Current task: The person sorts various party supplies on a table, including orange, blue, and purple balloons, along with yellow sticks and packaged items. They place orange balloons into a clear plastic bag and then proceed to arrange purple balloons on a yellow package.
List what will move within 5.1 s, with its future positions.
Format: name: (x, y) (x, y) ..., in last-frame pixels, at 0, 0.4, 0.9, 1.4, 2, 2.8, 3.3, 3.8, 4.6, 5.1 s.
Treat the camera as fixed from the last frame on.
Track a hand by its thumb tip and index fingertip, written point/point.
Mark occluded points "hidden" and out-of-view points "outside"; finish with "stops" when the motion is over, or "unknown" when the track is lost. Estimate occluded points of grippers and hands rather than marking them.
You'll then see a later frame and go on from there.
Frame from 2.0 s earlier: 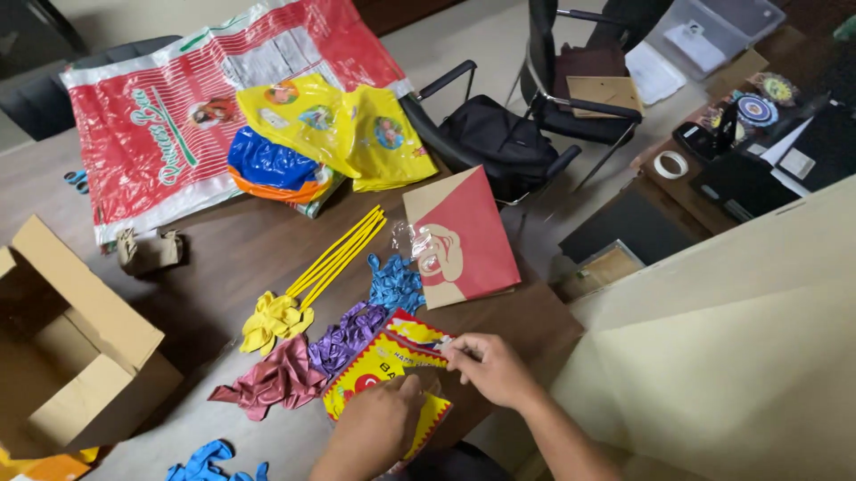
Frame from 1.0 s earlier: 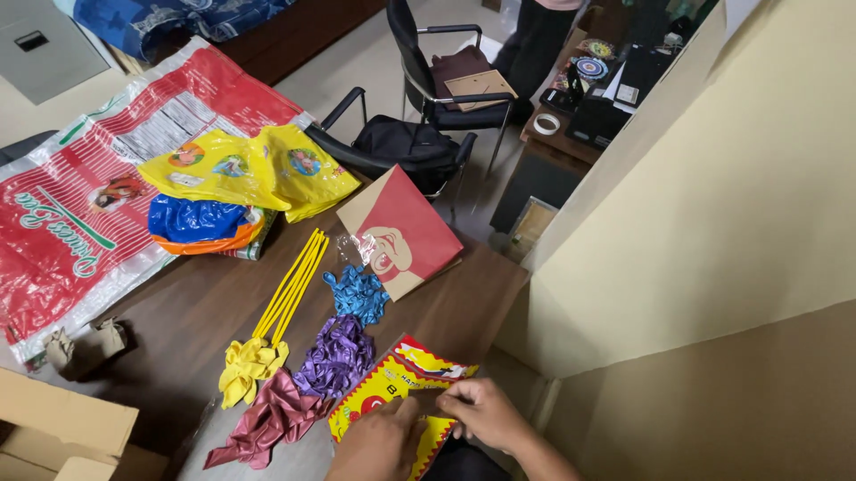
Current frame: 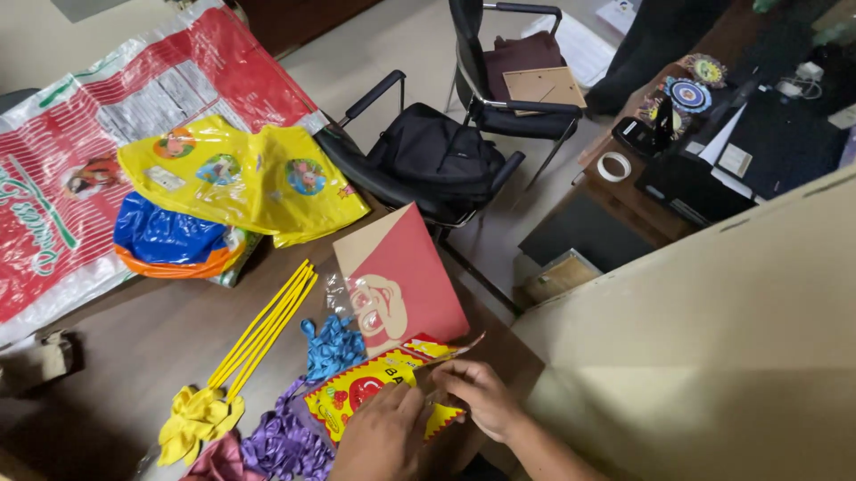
yellow balloon packet with red border: (381, 385) (410, 347) (404, 340) (403, 340) (432, 382) outside outside outside outside outside
purple balloon: hidden hidden hidden hidden hidden hidden hidden (327, 428) outside hidden
left hand: (428, 421)/(417, 409) (456, 369)/(447, 357) (450, 366)/(438, 351) (448, 364)/(441, 350) (448, 427)/(435, 418) outside outside outside outside outside
right hand: (441, 378)/(433, 382) (460, 333)/(447, 334) (443, 330)/(436, 335) (456, 330)/(442, 332) (479, 394)/(474, 392) (350, 478)/(343, 479) (295, 455)/(300, 434) (316, 429)/(321, 419) outside (320, 479)/(321, 470)

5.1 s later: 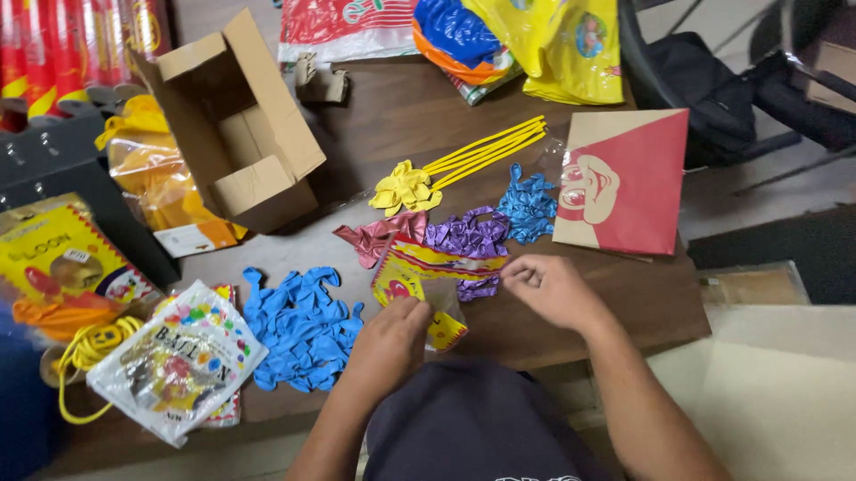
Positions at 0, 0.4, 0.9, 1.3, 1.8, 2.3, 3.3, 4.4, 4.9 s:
yellow balloon packet with red border: (425, 285) (440, 280) (442, 283) (426, 284) (420, 281) (417, 287) (422, 295) (410, 294) (379, 297)
purple balloon: hidden hidden (503, 257) (511, 256) (451, 299) (443, 297) hidden hidden hidden
purple balloon: hidden hidden hidden hidden hidden hidden (467, 292) (441, 300) hidden
left hand: (422, 329)/(425, 318) (449, 318)/(449, 312) (459, 320)/(458, 312) (427, 326)/(433, 312) (423, 330)/(425, 316) (418, 336)/(421, 324) (430, 331)/(430, 323) (429, 338)/(435, 326) (404, 342)/(403, 327)
right hand: (507, 284)/(504, 280) (503, 274)/(518, 257) (505, 258)/(512, 258) (515, 247)/(521, 253) (459, 297)/(459, 289) (445, 311)/(448, 297) (474, 310)/(478, 288) (449, 316)/(452, 311) (474, 265)/(466, 270)

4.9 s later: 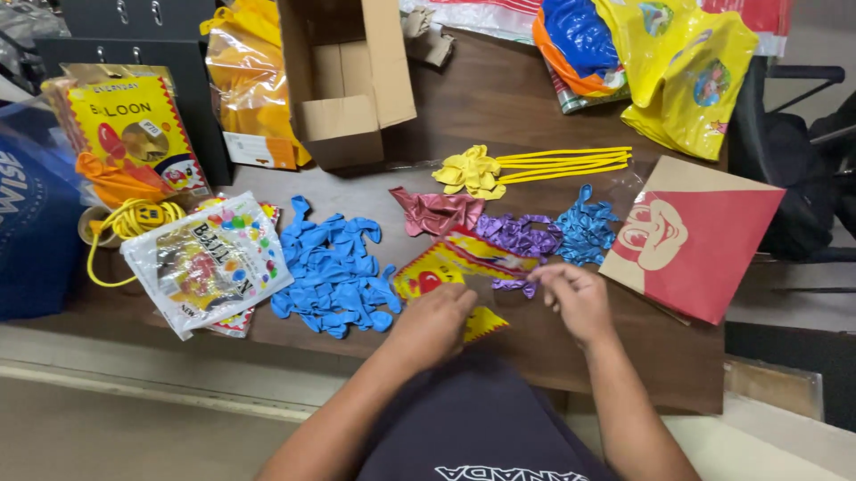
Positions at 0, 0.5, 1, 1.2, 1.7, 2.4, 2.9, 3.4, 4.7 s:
yellow balloon packet with red border: (452, 274) (484, 279) (514, 291) (514, 295) (540, 294) (546, 288) (515, 269) (489, 280) (527, 276)
purple balloon: hidden (548, 285) (595, 307) (592, 343) (554, 326) hidden hidden hidden hidden
purple balloon: hidden hidden hidden hidden hidden hidden hidden (552, 269) (545, 289)
left hand: (461, 326)/(467, 312) (493, 321)/(491, 315) (519, 337)/(526, 322) (526, 335)/(531, 326) (519, 342)/(530, 335) (547, 326)/(546, 320) (517, 298)/(513, 295) (493, 316)/(493, 306) (532, 322)/(538, 310)
right hand: (546, 276)/(535, 278) (543, 287)/(550, 284) (600, 312)/(611, 311) (600, 346)/(617, 347) (560, 329)/(558, 325) (592, 302)/(590, 295) (571, 287)/(574, 278) (543, 270)/(547, 262) (553, 299)/(550, 289)

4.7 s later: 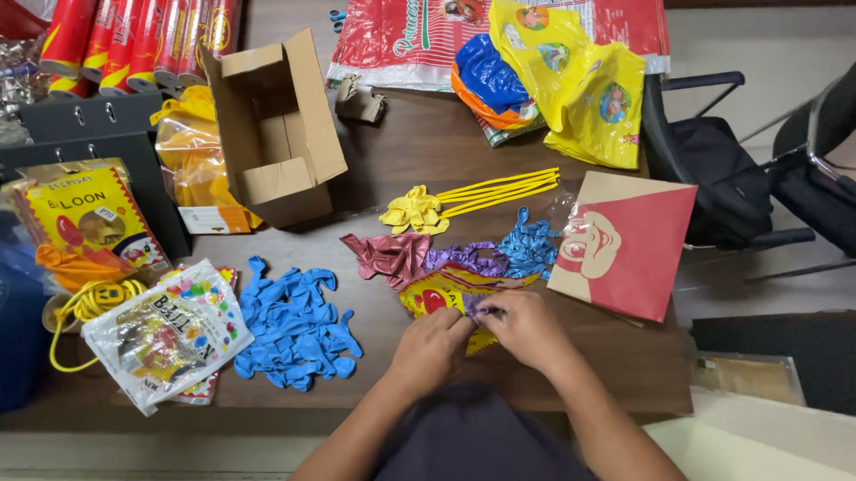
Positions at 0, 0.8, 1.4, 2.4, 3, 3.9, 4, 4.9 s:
yellow balloon packet with red border: (452, 297) (375, 301) (383, 305) (414, 297) (435, 302) (424, 305) (420, 308) (400, 305)
purple balloon: hidden (495, 269) (480, 300) (441, 317) (460, 300) (436, 322) (435, 322) hidden
left hand: (463, 339)/(466, 327) (392, 327)/(390, 322) (397, 341)/(396, 336) (428, 323)/(422, 321) (444, 335)/(439, 333) (423, 347)/(426, 337) (423, 348)/(427, 339) (418, 334)/(416, 328)
right hand: (483, 315)/(480, 306) (491, 285)/(498, 263) (493, 294)/(495, 291) (488, 302)/(487, 289) (464, 320)/(461, 311) (436, 325)/(444, 322) (437, 320)/(444, 318) (491, 272)/(492, 269)

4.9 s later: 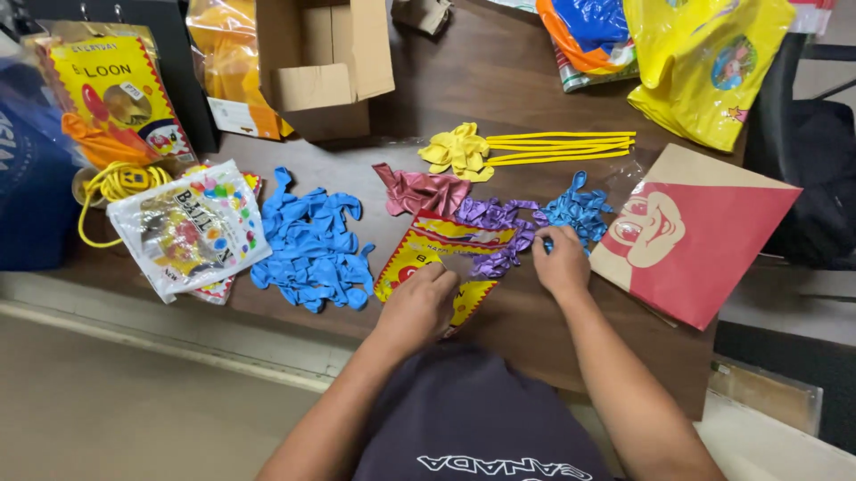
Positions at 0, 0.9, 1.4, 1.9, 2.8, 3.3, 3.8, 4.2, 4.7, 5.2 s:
yellow balloon packet with red border: (435, 261) (424, 253) (438, 256) (442, 266) (414, 260) (395, 261) (414, 261) (421, 263) (430, 259) (408, 250)
purple balloon: hidden hidden hidden hidden hidden (529, 244) (472, 268) hidden hidden hidden
purple balloon: hidden hidden hidden hidden hidden hidden hidden hidden (510, 215) (489, 257)
left hand: (448, 296)/(448, 289) (427, 295)/(435, 283) (445, 298)/(453, 284) (453, 297)/(459, 290) (421, 295)/(429, 281) (407, 306)/(411, 294) (427, 306)/(432, 294) (430, 316)/(436, 292) (427, 312)/(432, 299) (413, 307)/(423, 290)
right hand: (536, 239)/(539, 235) (497, 269)/(501, 265) (525, 253)/(523, 246) (534, 235)/(536, 228) (499, 262)/(488, 259) (521, 241)/(526, 236) (487, 274)/(487, 268) (524, 261)/(518, 254) (502, 221)/(506, 210) (497, 265)/(501, 255)

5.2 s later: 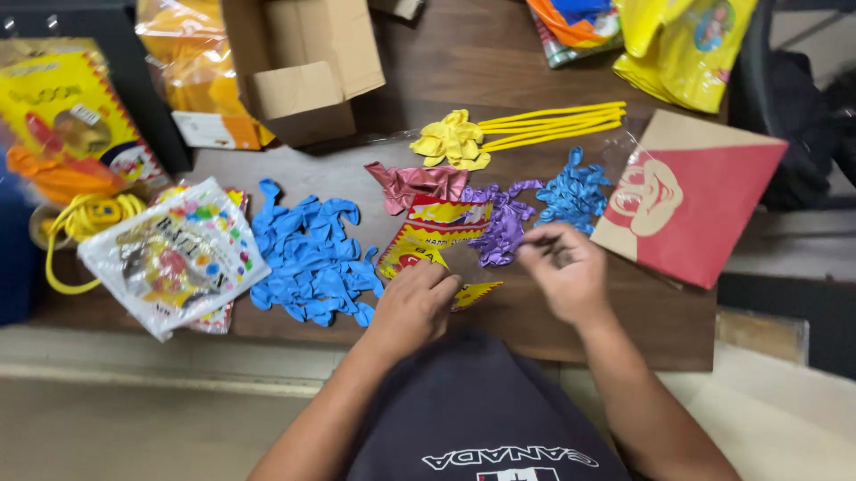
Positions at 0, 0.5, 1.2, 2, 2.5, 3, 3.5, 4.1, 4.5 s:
yellow balloon packet with red border: (432, 244) (429, 257) (443, 253) (436, 258) (411, 263) (451, 246) (464, 260) (426, 265) (411, 270)
purple balloon: (515, 240) (498, 257) hidden hidden hidden hidden hidden hidden hidden
purple balloon: hidden hidden hidden hidden hidden (519, 212) (552, 211) hidden hidden
left hand: (445, 302)/(454, 284) (433, 313)/(442, 297) (449, 300)/(452, 284) (440, 308)/(452, 292) (427, 308)/(431, 296) (464, 293)/(469, 278) (476, 290)/(478, 280) (435, 308)/(438, 294) (427, 313)/(429, 300)
right hand: (524, 248)/(526, 237) (503, 272)/(496, 270) (523, 189)/(527, 185) (466, 284)/(459, 279) (508, 231)/(515, 215) (525, 217)/(523, 210) (572, 209)/(574, 201) (494, 270)/(478, 259) (519, 241)/(528, 228)

